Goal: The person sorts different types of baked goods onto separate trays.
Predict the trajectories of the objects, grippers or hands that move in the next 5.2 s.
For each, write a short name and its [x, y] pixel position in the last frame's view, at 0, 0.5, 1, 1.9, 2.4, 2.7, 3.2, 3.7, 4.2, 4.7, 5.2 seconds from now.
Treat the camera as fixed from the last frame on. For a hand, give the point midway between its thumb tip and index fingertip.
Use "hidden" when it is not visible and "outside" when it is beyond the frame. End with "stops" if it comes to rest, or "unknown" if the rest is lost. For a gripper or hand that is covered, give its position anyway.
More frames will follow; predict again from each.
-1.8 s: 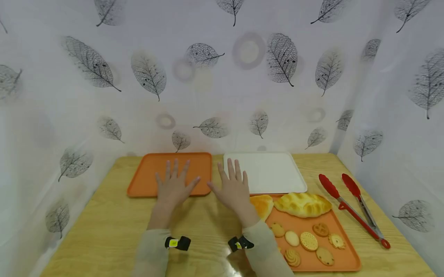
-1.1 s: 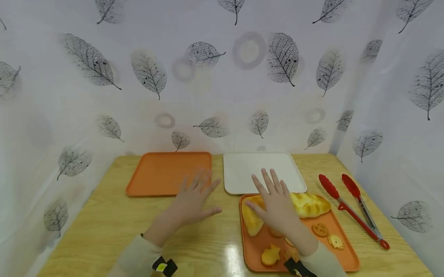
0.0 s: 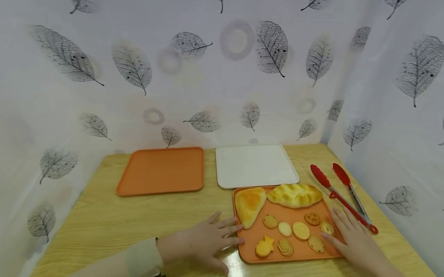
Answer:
orange serving tray with cookies: [289, 222] [283, 224] [264, 226] [234, 226] [223, 227] stops
left hand: [238, 256] [231, 258] [212, 255] [181, 239] [170, 238] [169, 237] [170, 234] unknown
right hand: [326, 222] [324, 229] [307, 238] [280, 239] [274, 235] [280, 215] [324, 179] [351, 183] [347, 195] stops

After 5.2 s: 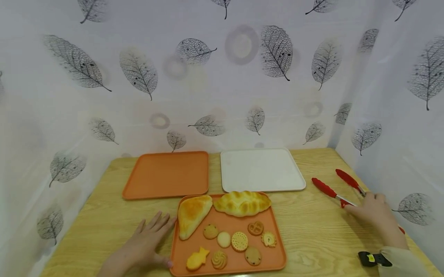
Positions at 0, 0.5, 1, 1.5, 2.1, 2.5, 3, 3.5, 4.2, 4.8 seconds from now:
red kitchen tongs: [356, 200] [357, 195] [346, 184] [314, 191] [290, 198] [285, 198] [286, 196] [286, 190] [270, 168] [234, 153]
long ridged bread: [242, 203] [242, 203] [242, 203] [242, 203] [242, 203] [242, 203] [240, 203] [243, 198] [230, 172] [195, 157]
right hand: [359, 204] [357, 196] [347, 188] [316, 192] [292, 200] [287, 200] [287, 199] [291, 193] [278, 170] [237, 155]

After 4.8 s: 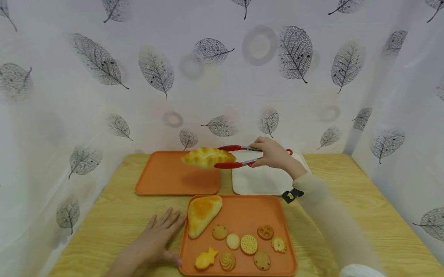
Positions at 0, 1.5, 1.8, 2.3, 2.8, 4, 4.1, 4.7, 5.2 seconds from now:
red kitchen tongs: [250, 156] [226, 155] [226, 152] [232, 161] [247, 178] [240, 196] [240, 196] [243, 194] [254, 187]
long ridged bread: [208, 158] [195, 159] stops
triangular bread: [203, 213] [203, 213] [203, 213] [203, 213] [203, 213] [203, 213] [204, 214] [205, 212] [216, 201]
right hand: [249, 157] [225, 155] [226, 152] [234, 161] [250, 179] [242, 196] [242, 196] [245, 196] [258, 188]

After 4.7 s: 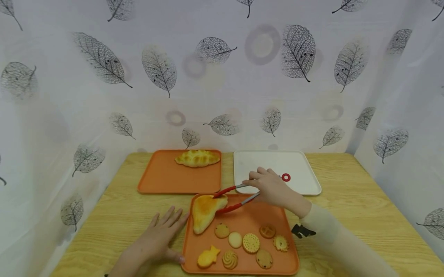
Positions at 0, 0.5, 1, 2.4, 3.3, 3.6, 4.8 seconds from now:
red kitchen tongs: [245, 192] [256, 186] [252, 165] [201, 167] [209, 165] [225, 169] [308, 199]
triangular bread: [207, 211] [218, 199] [209, 175] [170, 176] stops
right hand: [247, 195] [260, 186] [253, 167] [202, 169] [211, 166] [227, 171] [310, 203]

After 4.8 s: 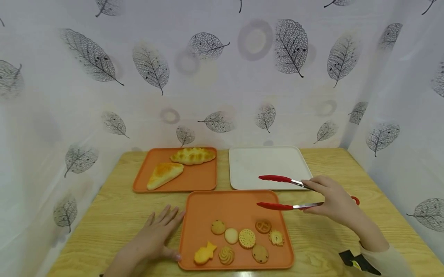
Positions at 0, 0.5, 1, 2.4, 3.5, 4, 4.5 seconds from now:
red kitchen tongs: [302, 195] [305, 202] [300, 211] [304, 208] [318, 178] [316, 164] [314, 158]
brown pretzel cookie: [263, 225] [263, 225] [263, 225] [266, 211] [281, 173] [284, 155] [287, 149]
right hand: [304, 198] [306, 206] [302, 212] [304, 211] [321, 182] [318, 167] [316, 160]

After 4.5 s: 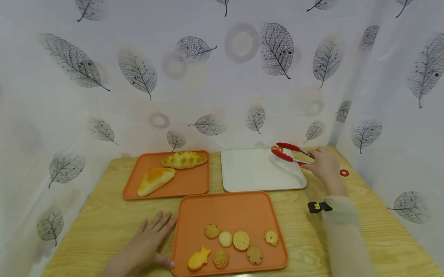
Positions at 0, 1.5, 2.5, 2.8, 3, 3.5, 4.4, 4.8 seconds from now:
red kitchen tongs: [304, 157] [303, 159] [298, 183] [302, 198] [304, 206] [307, 223] [307, 226] [305, 214]
pale scalloped animal cookie: [271, 238] [271, 238] [271, 238] [271, 238] [271, 238] [271, 238] [269, 235] [267, 223]
right hand: [306, 159] [303, 161] [299, 186] [303, 201] [305, 209] [310, 224] [309, 229] [308, 218]

